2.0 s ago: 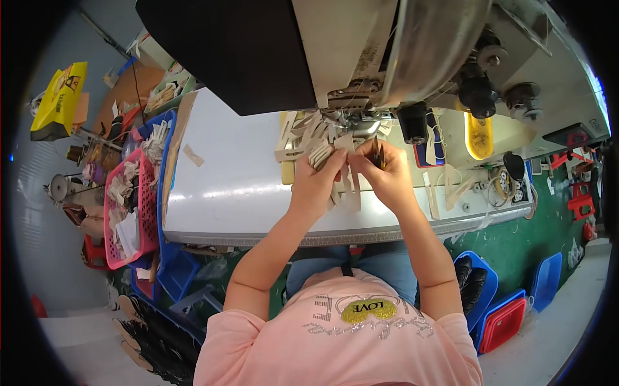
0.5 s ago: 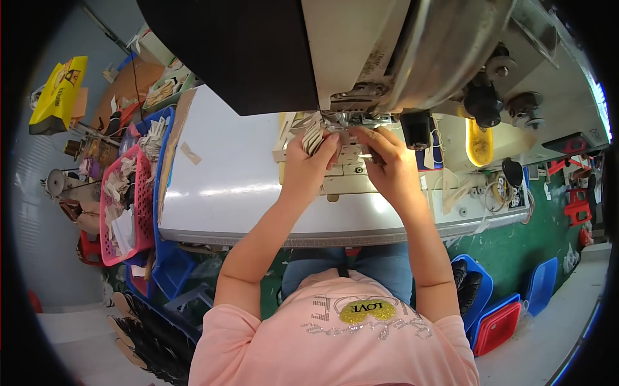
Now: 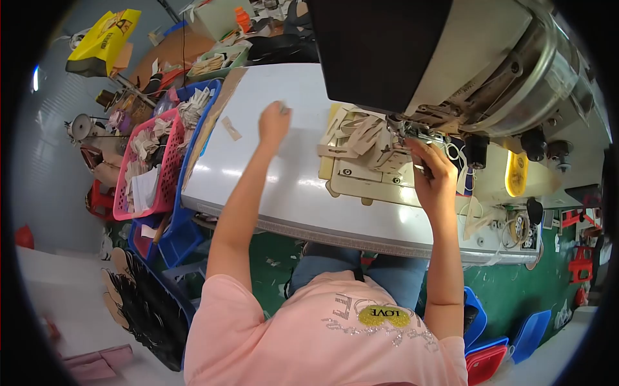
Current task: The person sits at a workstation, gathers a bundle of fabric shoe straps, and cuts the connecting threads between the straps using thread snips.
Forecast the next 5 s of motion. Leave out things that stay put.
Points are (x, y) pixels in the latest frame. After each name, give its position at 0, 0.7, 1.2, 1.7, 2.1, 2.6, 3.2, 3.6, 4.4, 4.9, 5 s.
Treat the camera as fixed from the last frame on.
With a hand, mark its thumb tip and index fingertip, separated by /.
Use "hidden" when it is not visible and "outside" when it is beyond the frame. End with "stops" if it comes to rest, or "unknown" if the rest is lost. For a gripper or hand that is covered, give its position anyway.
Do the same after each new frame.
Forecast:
thread snips: (426, 170) (423, 172) (425, 173) (422, 172) (422, 170) (422, 171) (389, 192) (394, 192) (429, 173) (421, 169) (421, 169)
bundle of beige shoe straps: (282, 110) (253, 109) (372, 152) (373, 147) (373, 154) (366, 133) (375, 183) (377, 190) (369, 151) (370, 144) (370, 142)
beige slotted shoe strap: (231, 128) (269, 118) (401, 179) (403, 172) (412, 161) (406, 147) hidden hidden hidden hidden hidden
left hand: (288, 110)/(282, 112) (272, 110)/(267, 111) (396, 155)/(393, 153) (399, 149)/(396, 146) (400, 161)/(390, 157) (392, 139)/(387, 136) (370, 139)/(395, 156) (385, 152)/(398, 161) (393, 144)/(387, 146) (393, 137)/(390, 138) (394, 137)/(390, 138)
right hand: (423, 171)/(410, 141) (420, 170)/(411, 139) (415, 166)/(412, 146) (418, 170)/(411, 141) (418, 169)/(411, 140) (416, 162)/(411, 143) (388, 184)/(389, 163) (391, 189)/(395, 177) (417, 162)/(417, 142) (421, 171)/(411, 142) (421, 170)/(411, 141)

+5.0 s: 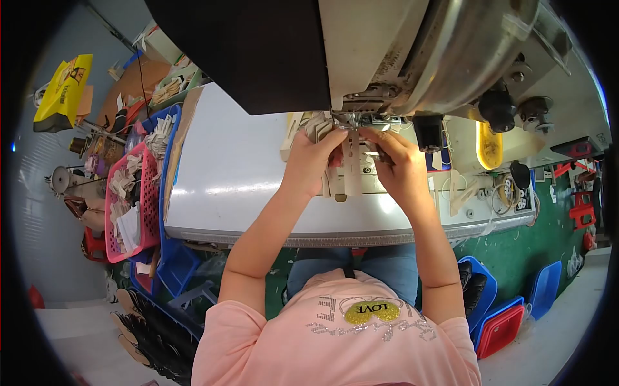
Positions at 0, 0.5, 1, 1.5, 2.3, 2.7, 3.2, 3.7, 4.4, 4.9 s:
thread snips: (383, 156) (383, 157) (379, 156) (359, 186) (385, 162) (382, 159) (383, 159) (383, 157) (371, 169) (393, 165)
bundle of beige shoe straps: (322, 141) (321, 151) (317, 143) (335, 187) (322, 144) (322, 142) (325, 161) (323, 163) (328, 164) (325, 160)
left hand: (346, 130)/(343, 132) (350, 152)/(343, 151) (329, 119)/(341, 127) (325, 135)/(352, 149) (348, 139)/(346, 132) (347, 132)/(346, 128) (353, 154)/(346, 153) (351, 161)/(347, 160) (318, 123)/(345, 140) (339, 150)/(350, 165)
right hand: (384, 157)/(365, 129) (383, 157)/(366, 130) (379, 157)/(365, 134) (351, 174)/(345, 158) (383, 161)/(365, 133) (381, 158)/(364, 130) (382, 160)/(365, 129) (386, 159)/(366, 130) (368, 162)/(360, 139) (366, 163)/(366, 160)

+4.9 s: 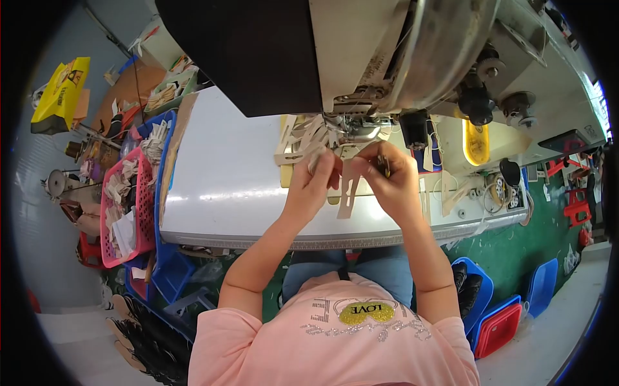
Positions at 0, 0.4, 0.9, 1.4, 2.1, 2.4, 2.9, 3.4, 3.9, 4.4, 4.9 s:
thread snips: (383, 165) (379, 162) (373, 159) (374, 159) (354, 177) (356, 176) (374, 170) (367, 185) (390, 166) (376, 162) (375, 157)
bundle of beige shoe straps: (317, 162) (315, 146) (314, 142) (313, 156) (323, 178) (330, 185) (337, 181) (341, 184) (332, 180) (315, 143) (314, 140)
left hand: (331, 152)/(342, 167) (341, 143)/(336, 146) (339, 136)/(336, 142) (341, 155)/(337, 160) (302, 135)/(343, 148) (307, 141)/(345, 159) (326, 157)/(354, 185) (333, 166)/(355, 198) (346, 173)/(345, 187) (339, 141)/(336, 149) (338, 137)/(336, 142)
right hand: (357, 164)/(357, 161) (367, 154)/(359, 137) (371, 160)/(357, 134) (372, 161)/(356, 135) (351, 173)/(338, 144) (340, 177)/(340, 154) (343, 176)/(352, 165) (344, 192)/(355, 179) (360, 172)/(361, 168) (373, 163)/(356, 135) (372, 158)/(356, 131)

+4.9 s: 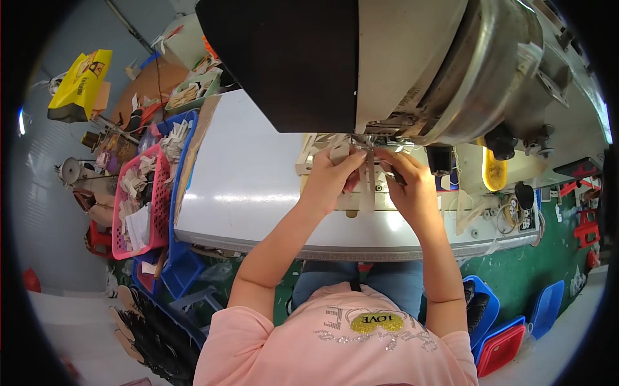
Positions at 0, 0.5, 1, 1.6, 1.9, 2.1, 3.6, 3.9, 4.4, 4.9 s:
thread snips: (397, 176) (397, 175) (395, 179) (377, 210) (403, 181) (405, 179) (395, 175) (387, 187) (367, 209) (416, 183)
bundle of beige shoe straps: (339, 154) (339, 166) (335, 176) (354, 210) (348, 189) (338, 167) (337, 147) (344, 185) (353, 208) (353, 191)
left hand: (363, 153)/(360, 158) (364, 168)/(360, 173) (340, 137)/(355, 163) (346, 162)/(369, 186) (368, 188)/(361, 196) (363, 171)/(361, 175) (361, 148)/(359, 155) (341, 147)/(367, 168) (341, 157)/(368, 178) (375, 192)/(366, 201)
right hand: (394, 176)/(380, 149) (392, 176)/(381, 154) (393, 179)/(379, 152) (363, 206)/(363, 189) (377, 180)/(379, 179) (388, 171)/(384, 158) (393, 175)/(380, 148) (389, 181)/(375, 159) (364, 201)/(365, 182) (386, 180)/(390, 179)

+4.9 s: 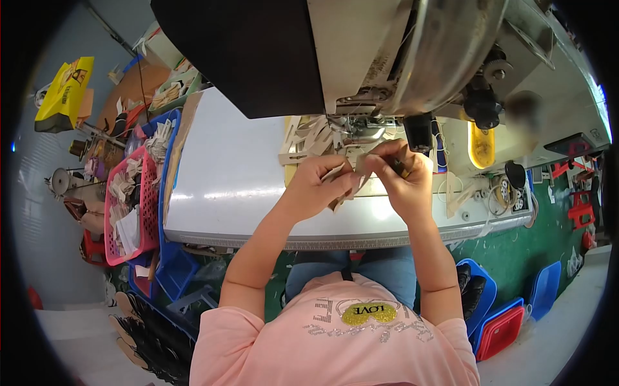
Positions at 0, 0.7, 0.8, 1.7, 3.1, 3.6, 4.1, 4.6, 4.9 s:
thread snips: (399, 165) (378, 161) (378, 160) hidden (386, 168) (380, 165) stops
bundle of beige shoe straps: (334, 177) (325, 147) (324, 147) (325, 190) hidden hidden hidden hidden hidden
beige slotted shoe strap: hidden hidden hidden hidden (347, 188) (350, 172) (349, 172) (348, 171) (352, 163)
left hand: (357, 176)/(348, 186) (342, 140)/(349, 149) (342, 140)/(349, 148) (351, 188)/(345, 192) (348, 163)/(359, 175) (344, 137)/(342, 150) (341, 137)/(340, 148) (342, 136)/(341, 146) (343, 135)/(341, 142)
right hand: (367, 163)/(372, 162) (377, 160)/(361, 135) (377, 159)/(361, 133) unknown

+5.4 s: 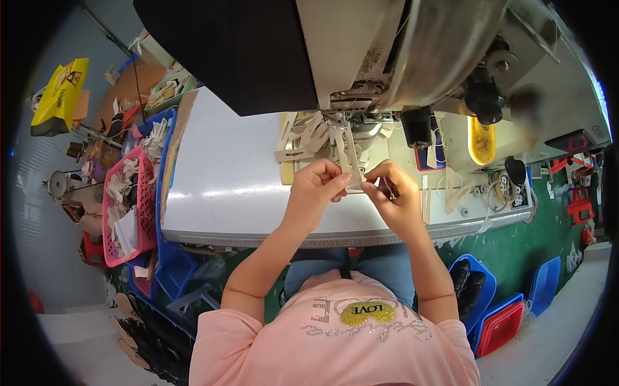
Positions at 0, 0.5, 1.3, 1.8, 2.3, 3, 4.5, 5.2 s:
thread snips: (385, 189) (379, 196) (378, 190) (379, 194) (378, 191) (383, 231) (432, 187) (425, 201)
narrow beige fabric strip: (427, 199) (427, 199) (427, 199) (427, 199) (427, 199) (427, 199) (432, 193) (434, 212)
left hand: (347, 176)/(341, 179) (349, 174)/(342, 180) (354, 175)/(342, 178) (357, 176)/(343, 179) (355, 175)/(342, 179) (353, 175)/(344, 178) (362, 204)/(359, 206) (395, 204)/(401, 197)
right hand: (366, 187)/(372, 183) (367, 190)/(368, 184) (365, 193)/(369, 183) (362, 193)/(370, 188) (363, 190)/(370, 183) (370, 223)/(374, 216) (424, 190)/(433, 184) (409, 200)/(406, 209)

